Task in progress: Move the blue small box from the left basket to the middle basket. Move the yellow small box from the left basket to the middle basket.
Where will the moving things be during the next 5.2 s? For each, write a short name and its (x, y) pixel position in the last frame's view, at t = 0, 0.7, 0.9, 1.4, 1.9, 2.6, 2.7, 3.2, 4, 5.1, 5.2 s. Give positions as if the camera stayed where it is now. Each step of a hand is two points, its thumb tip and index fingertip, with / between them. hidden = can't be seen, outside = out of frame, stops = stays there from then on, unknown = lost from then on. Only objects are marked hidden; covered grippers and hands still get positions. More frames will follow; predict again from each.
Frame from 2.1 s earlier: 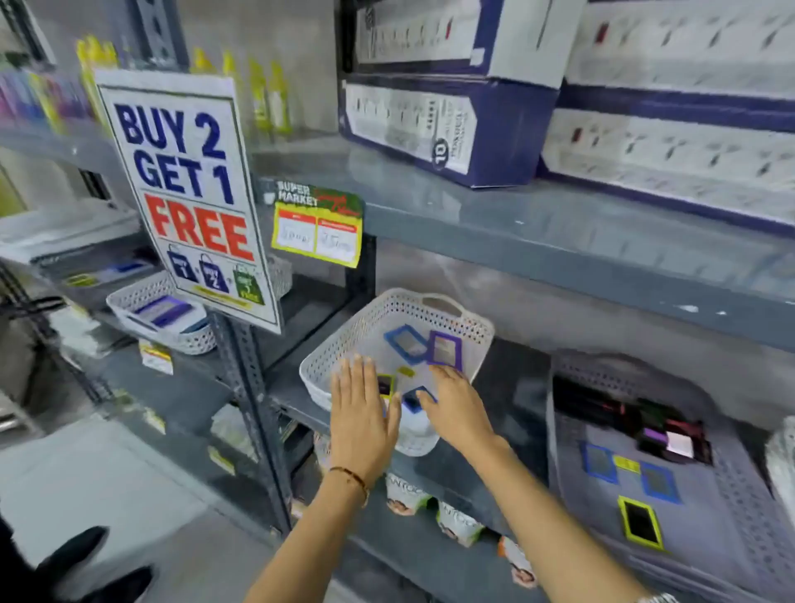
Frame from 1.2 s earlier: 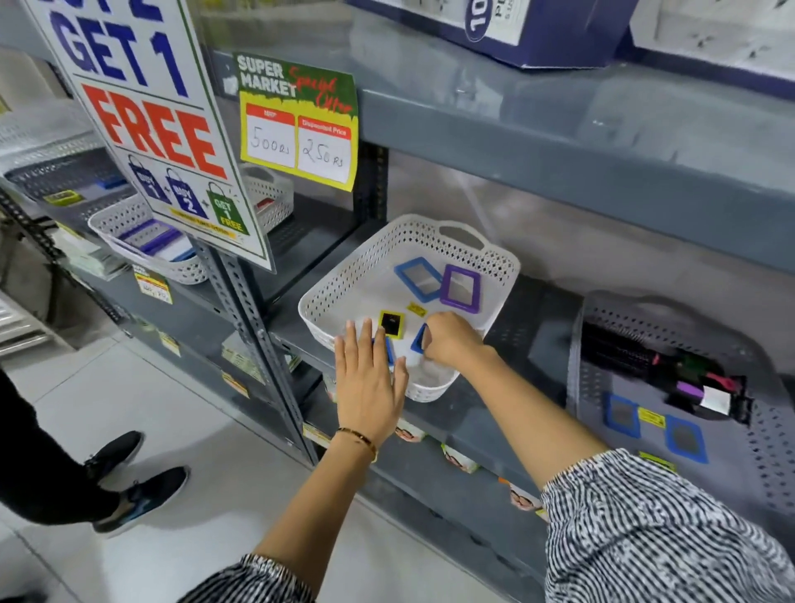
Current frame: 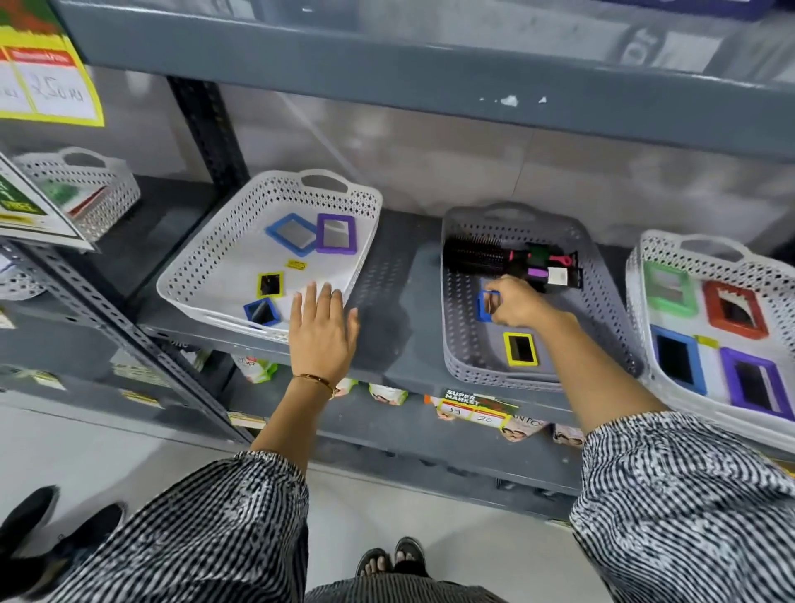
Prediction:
small blue-framed box: (261, 312) (261, 312) (261, 312) (260, 310) (272, 312) (374, 260) (423, 258) (541, 307) (536, 305) (535, 303) (540, 310)
left hand: (351, 310)/(331, 302) (350, 305)/(326, 290) (319, 305)/(281, 291) (284, 315)/(232, 297) (283, 315)/(233, 296) (362, 271)/(323, 246) (384, 269)/(348, 242) (394, 286)/(358, 269) (393, 293)/(363, 272) (394, 290)/(364, 265) (390, 282)/(359, 262)
right hand: (496, 311)/(488, 307) (458, 277)/(457, 243) (380, 263)/(370, 236) (278, 323)/(268, 315) (287, 323)/(275, 317) (388, 282)/(383, 257) (433, 285)/(431, 262) (545, 326)/(540, 290) (518, 309)/(548, 301) (526, 308)/(548, 302) (524, 287)/(549, 280)

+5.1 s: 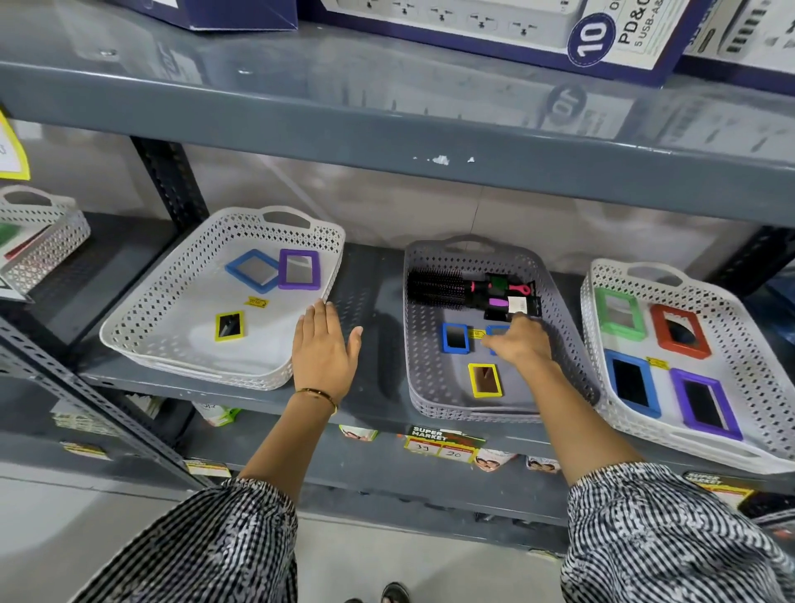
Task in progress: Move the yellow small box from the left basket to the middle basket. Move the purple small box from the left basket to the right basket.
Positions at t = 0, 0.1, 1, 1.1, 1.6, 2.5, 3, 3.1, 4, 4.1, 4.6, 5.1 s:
small yellow-framed box: (230, 326) (230, 326) (229, 326) (231, 325) (243, 313) (490, 376) (486, 378) stops
left hand: (357, 326)/(326, 302) (352, 319)/(321, 299) (220, 343)/(210, 343) (221, 341)/(211, 341) (228, 337)/(213, 346) (333, 344)/(311, 326) (335, 342)/(311, 320) (335, 342)/(311, 319) (328, 324)/(302, 304) (309, 316)/(283, 300) (246, 305)/(207, 299) (250, 309)/(214, 300)
right hand: (488, 339)/(509, 331) (485, 318)/(509, 311) (235, 338)/(233, 317) (234, 338)/(233, 325) (253, 328)/(244, 309) (496, 390)/(487, 351) (498, 400)/(483, 351) (500, 398)/(483, 351) (473, 346)/(473, 305) (442, 323)/(444, 290) (281, 266)/(296, 268) (278, 280)/(318, 265)

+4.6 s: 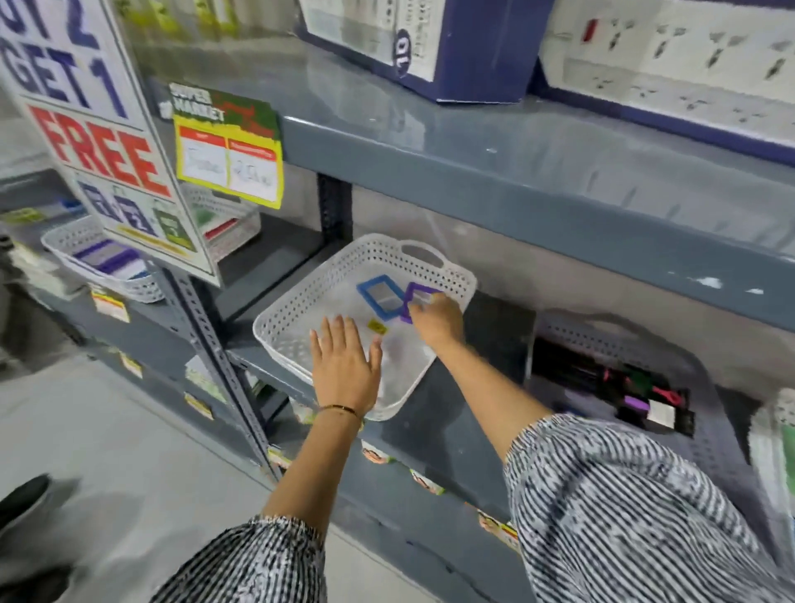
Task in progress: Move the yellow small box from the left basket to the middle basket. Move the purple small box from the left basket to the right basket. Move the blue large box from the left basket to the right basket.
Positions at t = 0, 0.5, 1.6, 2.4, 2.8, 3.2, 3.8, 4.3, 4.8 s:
purple-framed box: (421, 302) (425, 298) outside outside outside outside stops
large blue-framed box: (384, 296) (384, 296) (384, 296) (384, 296) (384, 296) (384, 296) (384, 296) (383, 294) (403, 290)
left hand: (379, 335)/(344, 317) (382, 339)/(348, 320) (785, 549)/(734, 502) outside/(751, 504) outside/(749, 506) (780, 516)/(732, 466) (373, 339)/(356, 337) (360, 338)/(346, 352) (365, 337)/(347, 337)
right hand: (413, 302)/(424, 306) (401, 311)/(441, 305) outside outside outside outside (422, 325)/(441, 301) (371, 311)/(400, 294) (389, 308)/(422, 294)

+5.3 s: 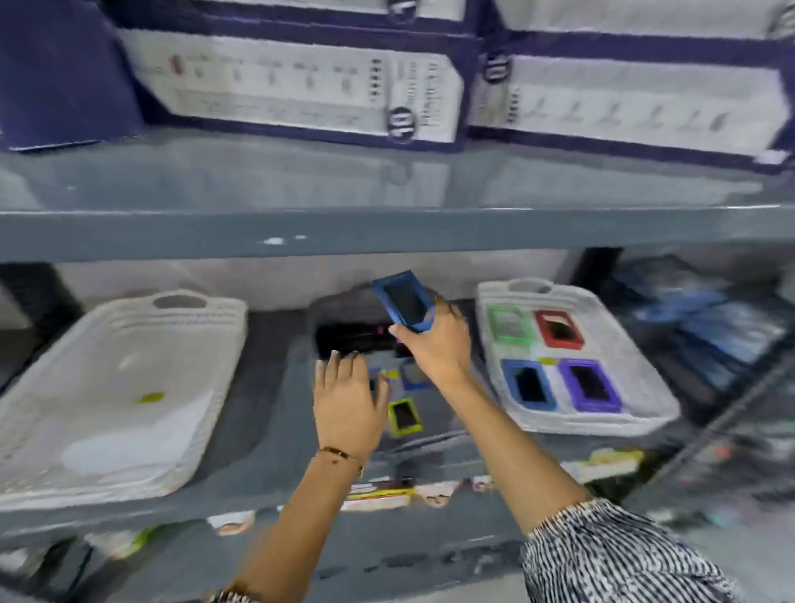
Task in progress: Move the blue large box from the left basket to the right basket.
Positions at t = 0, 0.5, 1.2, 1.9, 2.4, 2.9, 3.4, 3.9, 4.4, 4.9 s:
large blue-framed box: (405, 302) (526, 364) (519, 378) (519, 377) (526, 380) stops
left hand: (382, 380)/(361, 375) (475, 392)/(452, 381) (475, 395)/(454, 380) (475, 395)/(454, 383) (466, 384)/(461, 377) (418, 437)/(402, 432) (351, 467)/(377, 445) (355, 461)/(373, 437) (525, 428)/(531, 383) (552, 449)/(553, 398)
right hand: (390, 327)/(422, 312) (515, 373)/(552, 364) (498, 390)/(546, 373) (498, 395)/(538, 383) (516, 347)/(529, 339) (448, 425)/(442, 413) (448, 441)/(432, 428) (442, 439)/(428, 423) (606, 425)/(577, 400) (626, 428)/(595, 414)

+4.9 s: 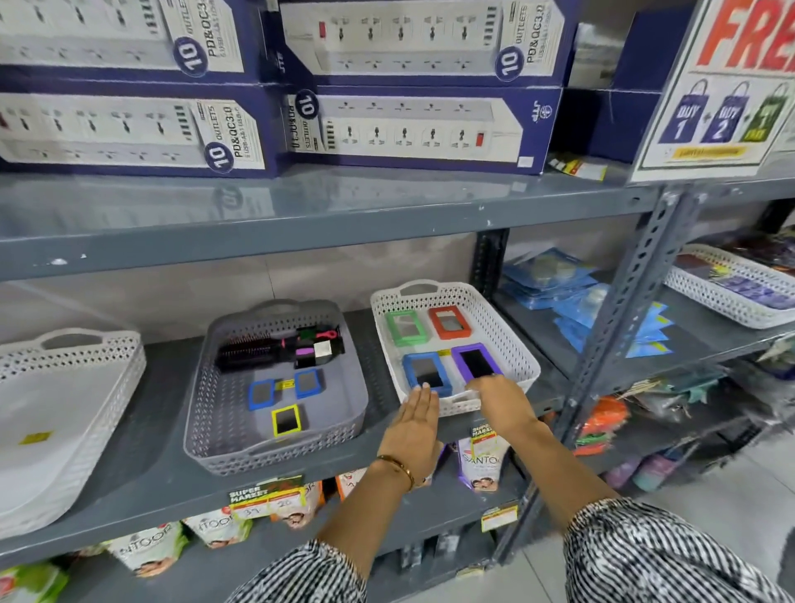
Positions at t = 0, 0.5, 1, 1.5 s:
left hand: (432, 430)/(429, 383) (448, 433)/(439, 383) (451, 437)/(441, 382) (442, 427)/(429, 375)
right hand: (493, 401)/(472, 394) (503, 402)/(479, 395) (505, 398)/(481, 389) (483, 387)/(467, 351)

